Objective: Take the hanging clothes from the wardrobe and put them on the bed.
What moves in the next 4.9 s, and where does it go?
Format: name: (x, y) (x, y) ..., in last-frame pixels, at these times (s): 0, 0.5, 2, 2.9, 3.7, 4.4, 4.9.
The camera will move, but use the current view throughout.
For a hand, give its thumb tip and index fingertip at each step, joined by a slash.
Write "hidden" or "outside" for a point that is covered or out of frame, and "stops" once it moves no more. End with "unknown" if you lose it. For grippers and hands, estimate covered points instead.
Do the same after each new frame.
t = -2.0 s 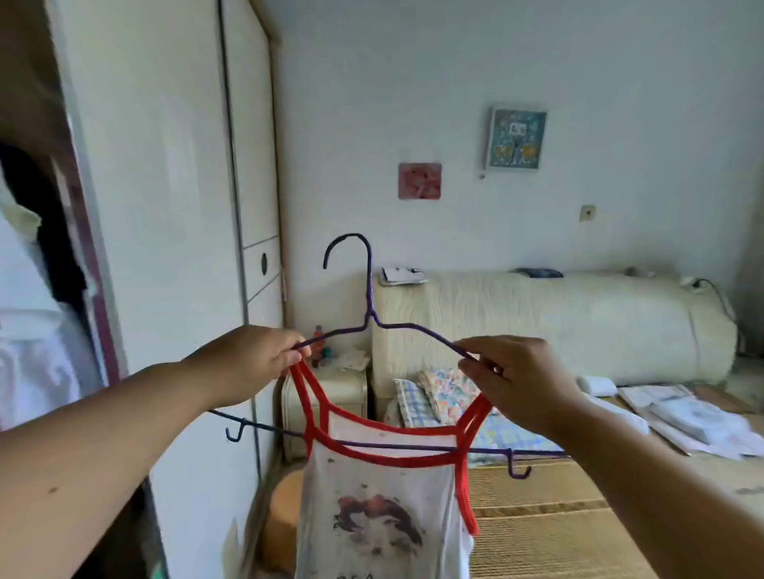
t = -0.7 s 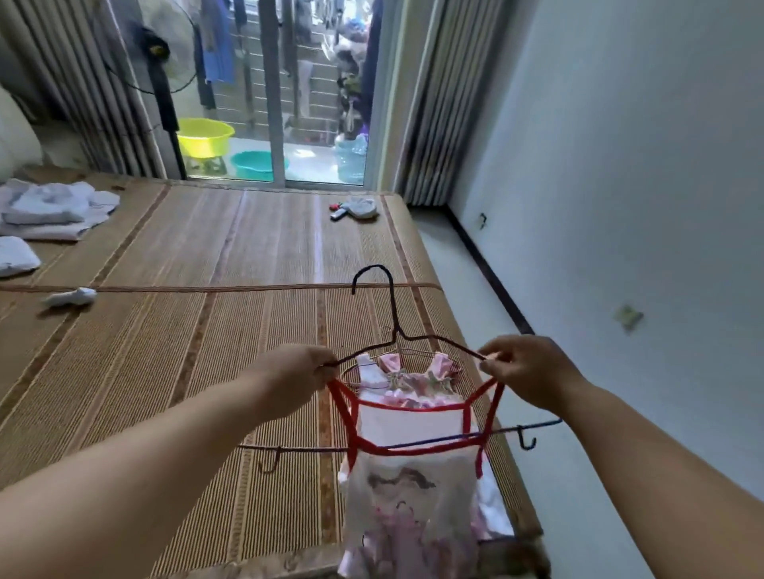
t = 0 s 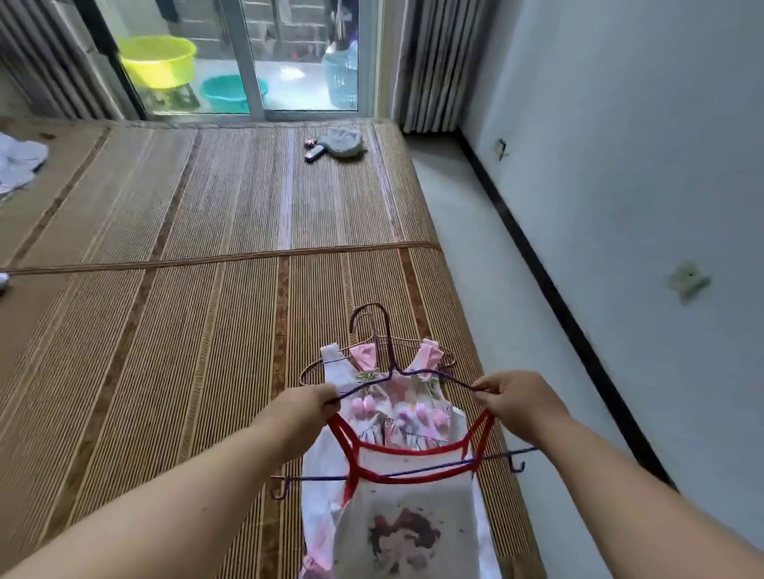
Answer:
white red-trimmed camisole on purple hanger: (406, 501) (399, 444) hidden hidden hidden hidden hidden
left hand: (337, 400)/(337, 411) (342, 370)/(346, 374) unknown
right hand: (472, 390)/(467, 392) (426, 357)/(424, 361) unknown

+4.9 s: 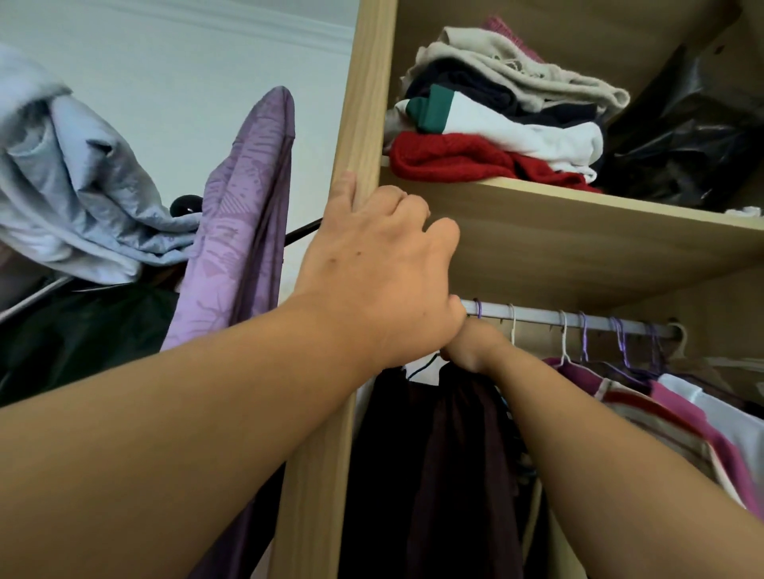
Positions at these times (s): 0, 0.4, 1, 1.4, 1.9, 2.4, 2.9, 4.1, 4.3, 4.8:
dark purple skirt on teal hanger: (436, 472) (473, 496) outside hidden hidden hidden hidden hidden hidden hidden
left hand: (460, 289)/(445, 237) (460, 289)/(441, 249) (632, 500)/(588, 419) outside unknown
right hand: (447, 347)/(445, 351) (490, 332)/(497, 343) outside unknown

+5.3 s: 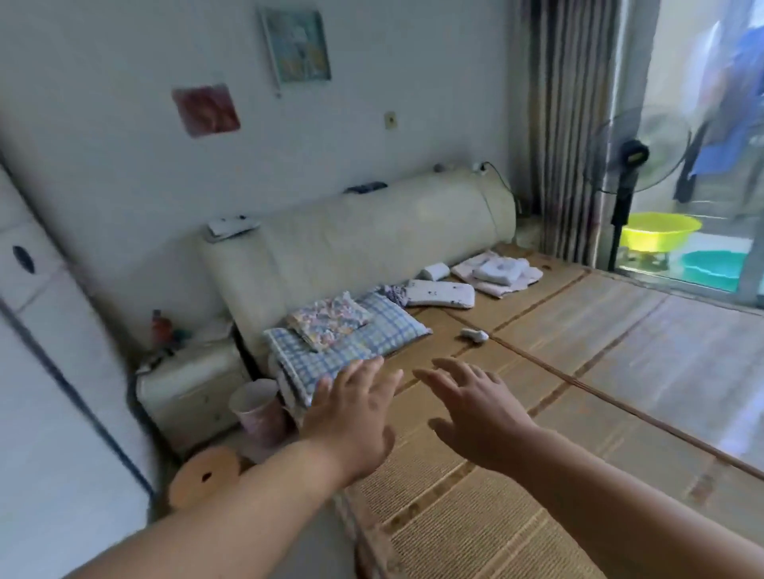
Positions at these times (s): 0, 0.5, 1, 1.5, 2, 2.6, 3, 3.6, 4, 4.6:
checkered top on blue hanger: hidden hidden hidden hidden hidden hidden hidden outside (22, 446) (202, 515)
left hand: (400, 414)/(400, 356) outside outside unknown
right hand: (421, 416)/(407, 357) outside outside unknown

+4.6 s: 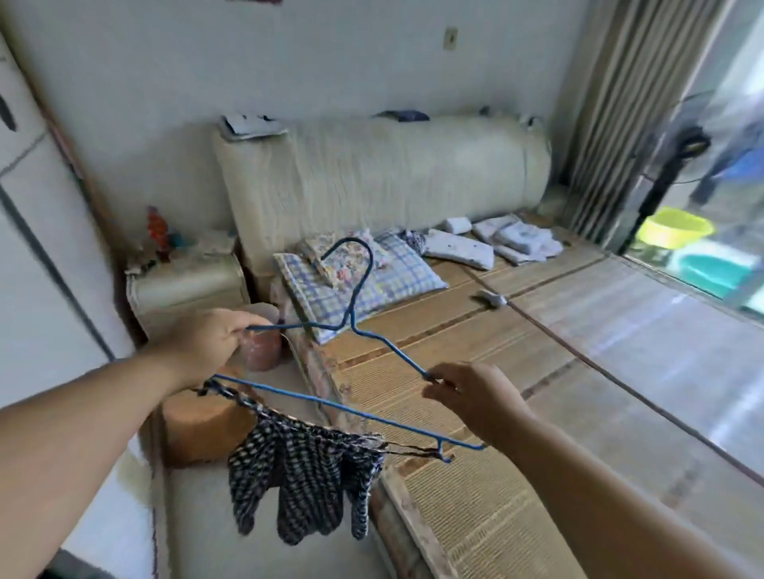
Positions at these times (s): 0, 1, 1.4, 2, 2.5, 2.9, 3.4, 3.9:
checkered top on blue hanger: (308, 466) (529, 534) (523, 568) (466, 526) stops
left hand: (245, 337)/(272, 325) (588, 405)/(587, 402) (579, 510)/(578, 481) (578, 504)/(577, 471) (504, 381)/(488, 334) (162, 414)/(111, 315) unknown
right hand: (420, 387)/(420, 379) (693, 500)/(689, 503) (648, 517)/(644, 517) (612, 504)/(616, 474) (510, 382)/(498, 341) (152, 391)/(90, 309) unknown

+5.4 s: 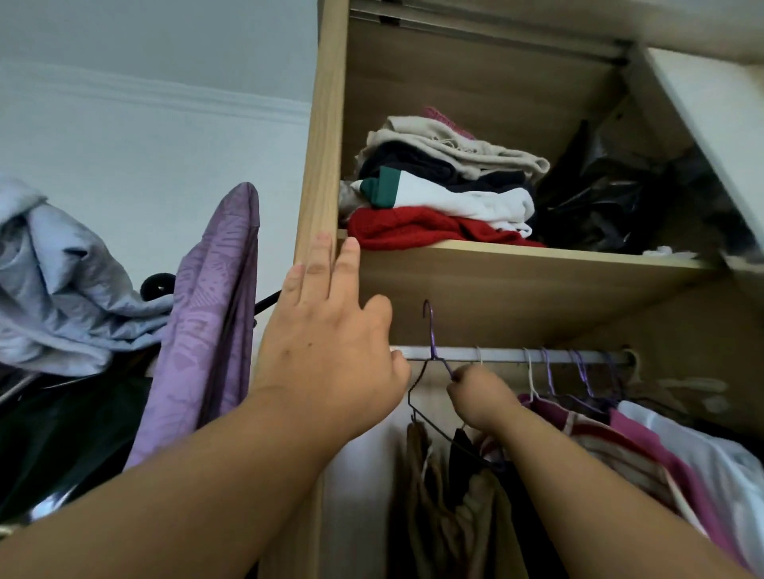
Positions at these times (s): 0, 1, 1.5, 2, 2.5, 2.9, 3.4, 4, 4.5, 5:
left hand: (386, 353)/(364, 331) outside unknown

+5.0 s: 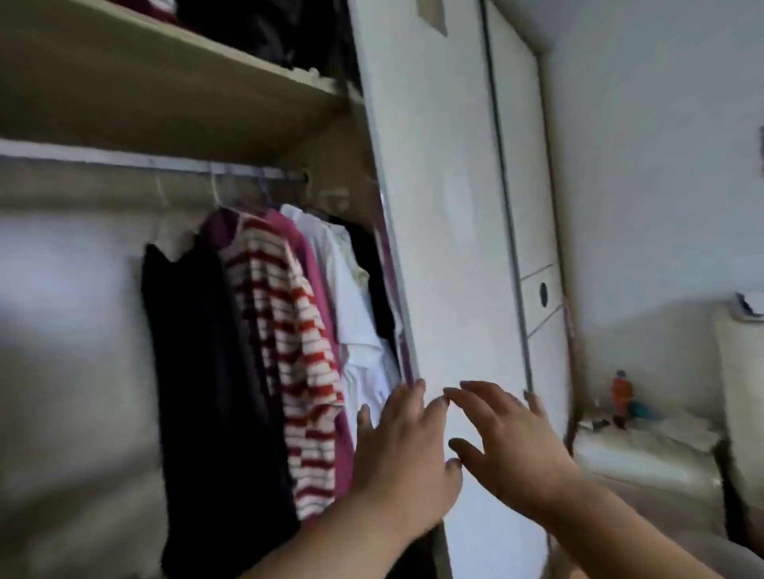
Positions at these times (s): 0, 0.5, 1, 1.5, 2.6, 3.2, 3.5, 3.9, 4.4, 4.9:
black shorts on white hanger: (215, 406) (215, 406) (215, 406) (194, 314) (114, 316) (201, 380) (325, 434) (549, 515) outside outside
left hand: (457, 443)/(448, 382) (178, 323)/(169, 248) outside outside outside (86, 265)/(72, 202) (219, 314)/(209, 267) (450, 367)/(448, 378) (724, 456)/(743, 468) outside
right hand: (451, 453)/(441, 395) (176, 330)/(167, 271) (188, 254)/(179, 215) (152, 236)/(167, 239) (93, 174)/(92, 179) (236, 234)/(221, 220) (378, 293)/(363, 281) (654, 373)/(622, 352) outside outside

